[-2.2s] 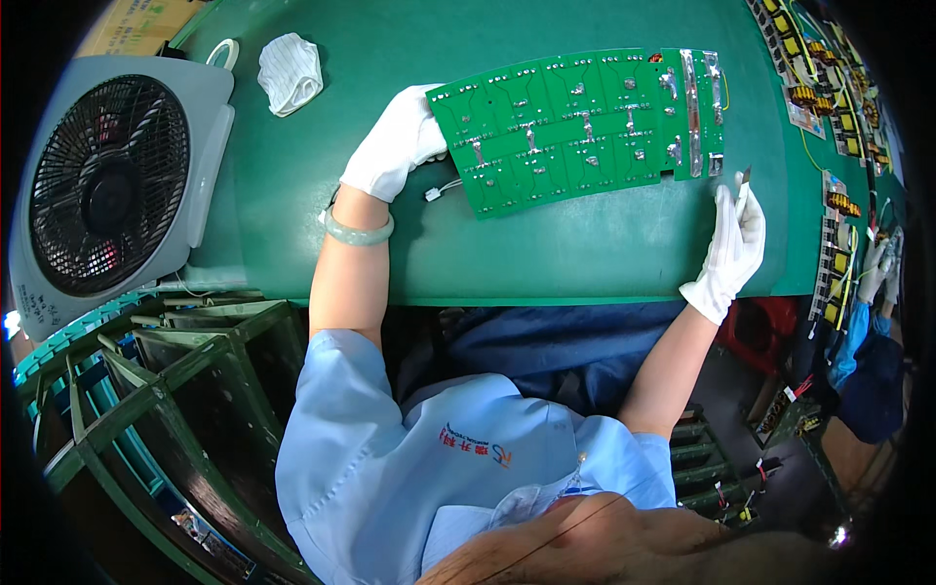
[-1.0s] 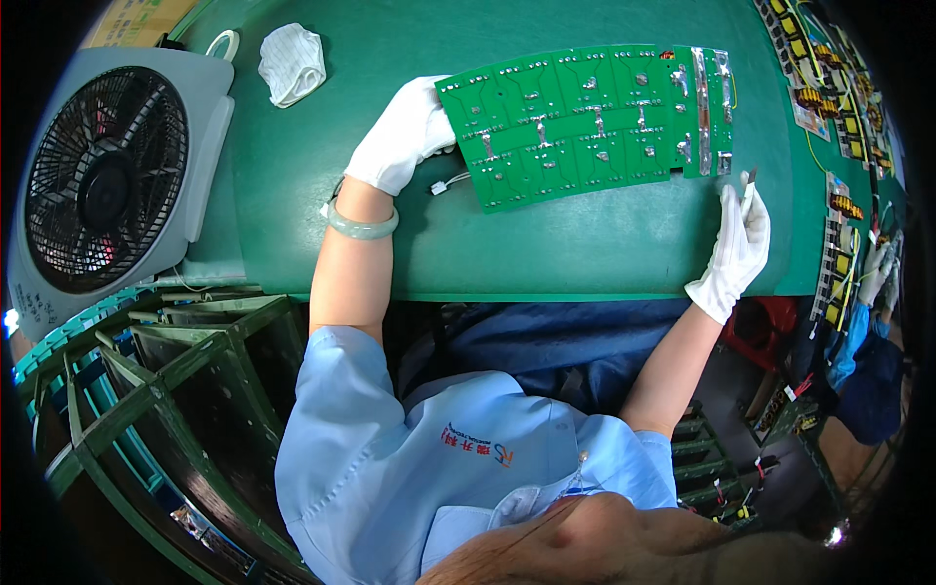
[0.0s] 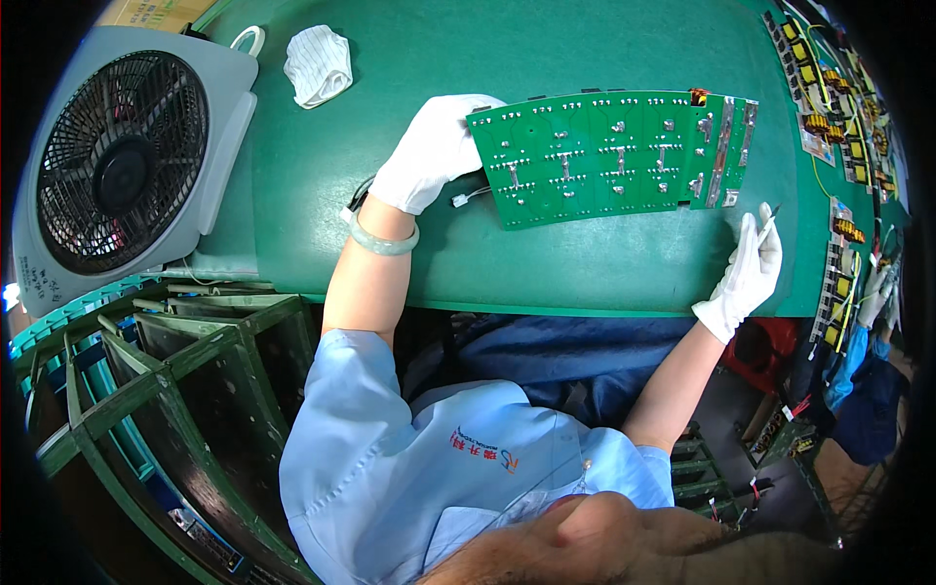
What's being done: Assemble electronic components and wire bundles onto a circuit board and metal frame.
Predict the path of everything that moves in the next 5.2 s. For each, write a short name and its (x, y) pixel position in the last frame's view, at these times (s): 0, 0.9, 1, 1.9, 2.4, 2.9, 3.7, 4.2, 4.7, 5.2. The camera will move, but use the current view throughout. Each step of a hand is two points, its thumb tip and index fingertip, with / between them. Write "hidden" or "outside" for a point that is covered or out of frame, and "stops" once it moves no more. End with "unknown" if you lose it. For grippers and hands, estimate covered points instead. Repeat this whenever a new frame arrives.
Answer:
small blade with taped handle: (768, 225) (767, 226) (771, 230) (771, 242) (654, 154) (636, 153) (643, 154) (632, 150) (646, 149) (755, 348)
right hand: (746, 218)/(761, 213) (749, 219)/(763, 214) (753, 222)/(767, 217) (753, 225)/(768, 221) (632, 167)/(668, 145) (615, 162)/(649, 143) (621, 163)/(658, 146) (616, 163)/(651, 145) (624, 163)/(660, 143) (744, 335)/(781, 326)

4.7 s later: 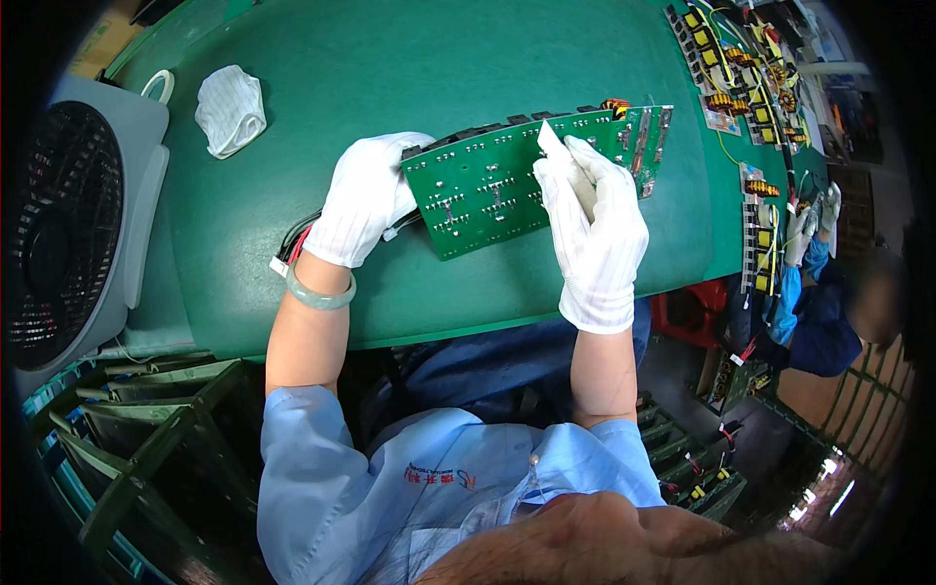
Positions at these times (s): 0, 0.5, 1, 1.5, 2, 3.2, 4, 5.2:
green-backed circuit board with coils and wires: (531, 178) (529, 167) (491, 151) (488, 145) (511, 160) (520, 163) stops
small blade with taped handle: (563, 159) (690, 313) (655, 384) (672, 377) (648, 281) (557, 266) (534, 238) (568, 337)
left hand: (444, 172)/(433, 149) (427, 173)/(425, 150) (379, 165)/(379, 144) (380, 162)/(379, 145) (401, 159)/(397, 158) (420, 158)/(399, 168) (425, 153)/(395, 173) (426, 150)/(395, 167)
right hand: (543, 175)/(577, 151) (677, 303)/(711, 288) (653, 375)/(665, 373) (658, 364)/(684, 357) (639, 286)/(654, 257) (535, 277)/(547, 254) (523, 243)/(532, 243) (548, 339)/(561, 332)

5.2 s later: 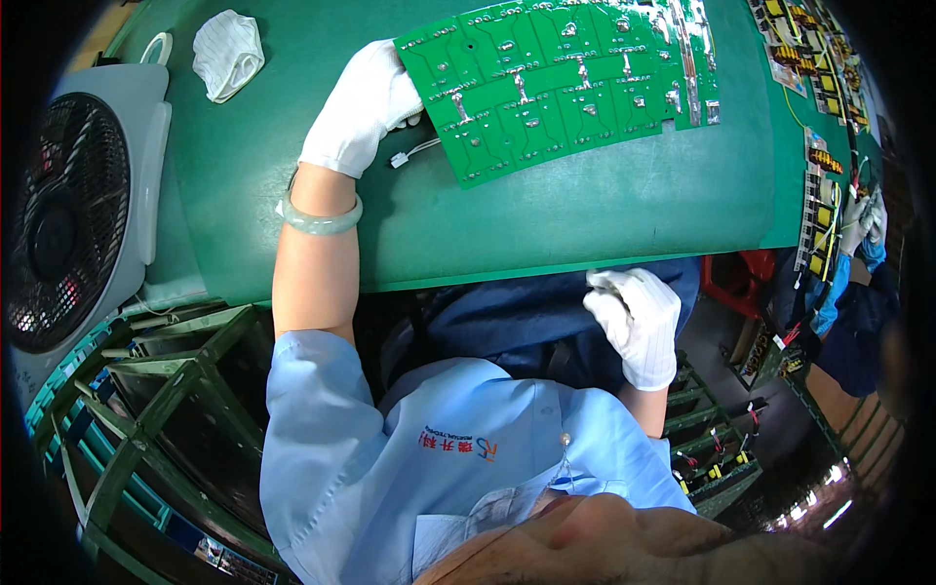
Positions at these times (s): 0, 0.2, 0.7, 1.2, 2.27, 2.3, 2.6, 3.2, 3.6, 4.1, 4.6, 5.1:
green-backed circuit board with coils and wires: (565, 85) (575, 90) (577, 96) (580, 96) (560, 92) (560, 91) (565, 90) (562, 87) (554, 86) (543, 87) stops
small blade with taped handle: (610, 291) (611, 300) (592, 290) (557, 270) (664, 228) (672, 225) (731, 230) (747, 326) (758, 236) (750, 227) (751, 222) (748, 212)
left hand: (450, 68)/(416, 89) (459, 77)/(434, 80) (457, 81)/(447, 59) (462, 85)/(449, 63) (439, 93)/(432, 71) (439, 92)/(432, 70) (445, 95)/(437, 74) (440, 93)/(431, 70) (434, 96)/(423, 81) (417, 97)/(412, 82) (421, 103)/(414, 87) (422, 93)/(412, 87)
right hand: (587, 291)/(602, 285) (579, 296)/(608, 309) (572, 294)/(575, 275) (533, 284)/(516, 263) (695, 207)/(673, 172) (708, 204)/(688, 171) (759, 217)/(757, 197) (772, 331)/(779, 318) (766, 218)/(779, 208) (742, 201)/(751, 184) (736, 200)/(740, 182) (730, 193)/(734, 176)

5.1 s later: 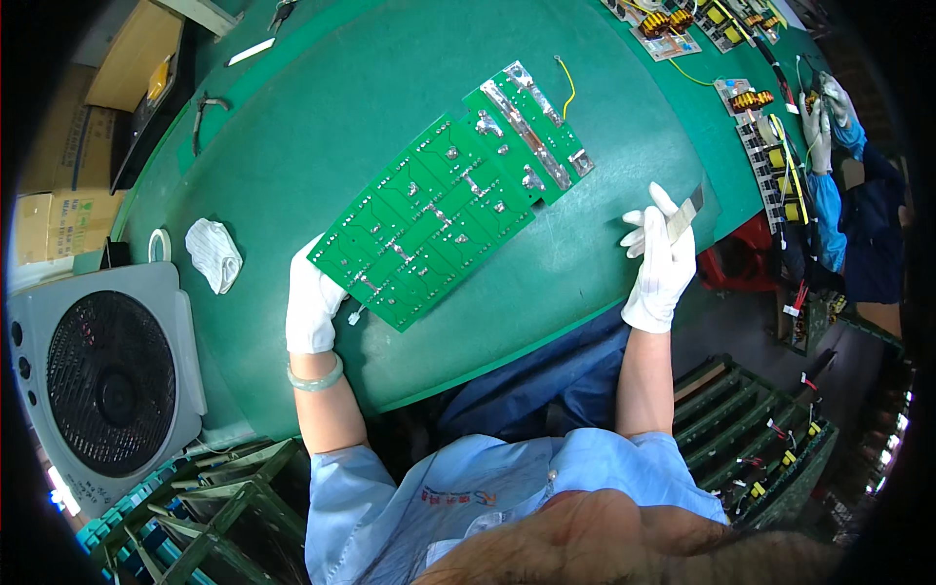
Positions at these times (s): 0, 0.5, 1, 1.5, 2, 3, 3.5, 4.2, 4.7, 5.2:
green-backed circuit board with coils and wires: (449, 202) (444, 202) (399, 173) (491, 205) (502, 210) (616, 188) (714, 176) (732, 186) stops
small blade with taped handle: (682, 216) (675, 215) (638, 198) (667, 225) (603, 273) (630, 175) (742, 180) (754, 202) (654, 271) (691, 274)
left hand: (358, 255)/(352, 250) (355, 256)/(349, 256) (310, 222)/(307, 213) (448, 271)/(432, 251) (459, 311)/(430, 260) (417, 193)/(424, 176) (413, 198)/(418, 182) (416, 205)/(421, 187) (416, 180)/(416, 162) (515, 2)/outside
right hand: (654, 210)/(655, 189) (647, 211)/(648, 188) (625, 201)/(622, 179) (652, 222)/(644, 196) (576, 285)/(562, 260) (629, 213)/(659, 194) (732, 203)/(750, 177) (744, 213)/(773, 186) (659, 260)/(672, 232) (677, 254)/(661, 228)

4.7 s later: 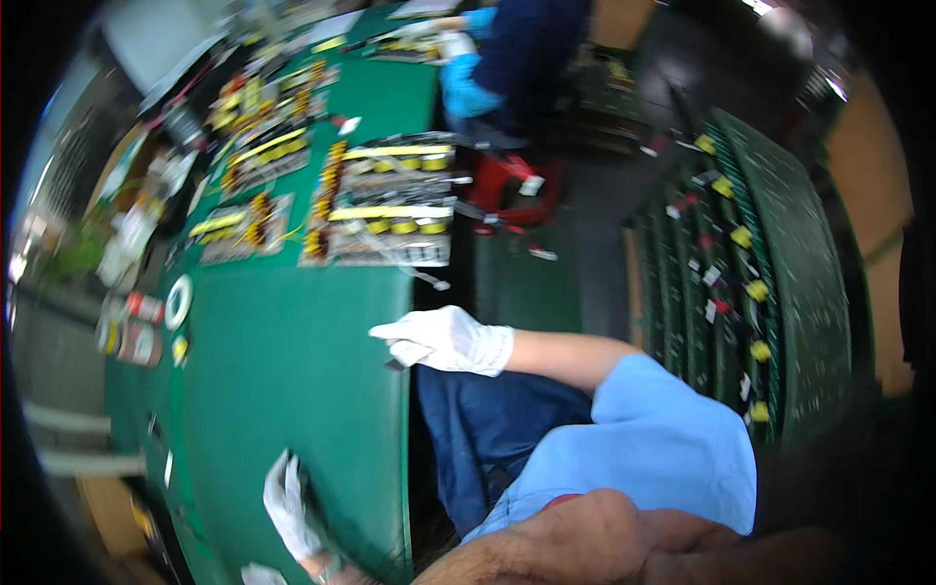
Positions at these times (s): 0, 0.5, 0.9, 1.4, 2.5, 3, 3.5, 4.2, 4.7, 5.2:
small blade with taped handle: (405, 357) (444, 307) (454, 315) (460, 317) (439, 297) (440, 314) (396, 468) (397, 452) (396, 433) (382, 367)
circuit board with coils, transformers and wires: (241, 230) (241, 230) (241, 230) (250, 227) (337, 486) (349, 499) (360, 493) (352, 509) (359, 499) (360, 498)
left hand: (289, 460)/(284, 449) (214, 329)/(203, 301) (225, 235)/(234, 204) (229, 229)/(231, 225) (334, 500)/(319, 499) (357, 518)/(317, 496) (288, 554)/(271, 544) (384, 579)/(320, 544) (385, 566)/(339, 537) (387, 572)/(338, 541)
right hand: (398, 348)/(381, 330) (417, 317)/(398, 317) (427, 320)/(406, 329) (433, 325)/(412, 334) (412, 311)/(394, 314) (411, 328)/(398, 323) (393, 446)/(362, 457) (390, 430)/(370, 441) (392, 432)/(374, 437) (371, 390)/(365, 385)

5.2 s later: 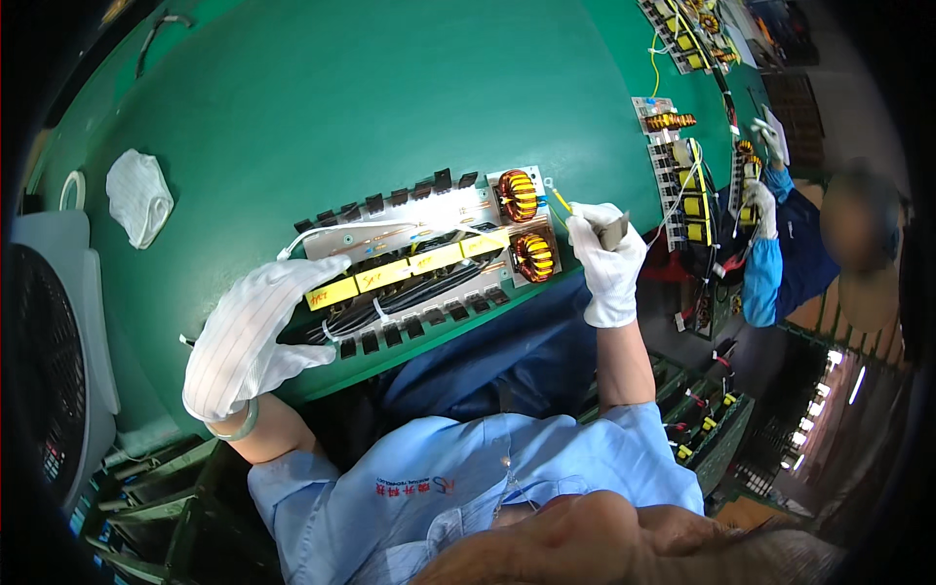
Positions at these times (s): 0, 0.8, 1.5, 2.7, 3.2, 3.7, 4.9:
small blade with taped handle: (611, 233) (646, 221) (631, 219) (564, 254) (565, 247) (569, 228) (601, 209)
circuit board with coils, transformers and wires: (424, 263) (418, 264) (428, 260) (424, 258) (420, 259) (426, 249) (507, 261)
left hand: (335, 364)/(333, 269) (337, 361)/(334, 270) (316, 355)/(328, 268) (305, 255)/(290, 240) (295, 344)/(294, 340) (305, 312)/(318, 293) (347, 198)/(353, 186)
right hand: (568, 220)/(569, 210) (617, 204)/(609, 199) (618, 217)/(608, 218) (526, 249)/(553, 221) (527, 244)/(547, 226) (538, 221)/(552, 214) (591, 214)/(600, 205)

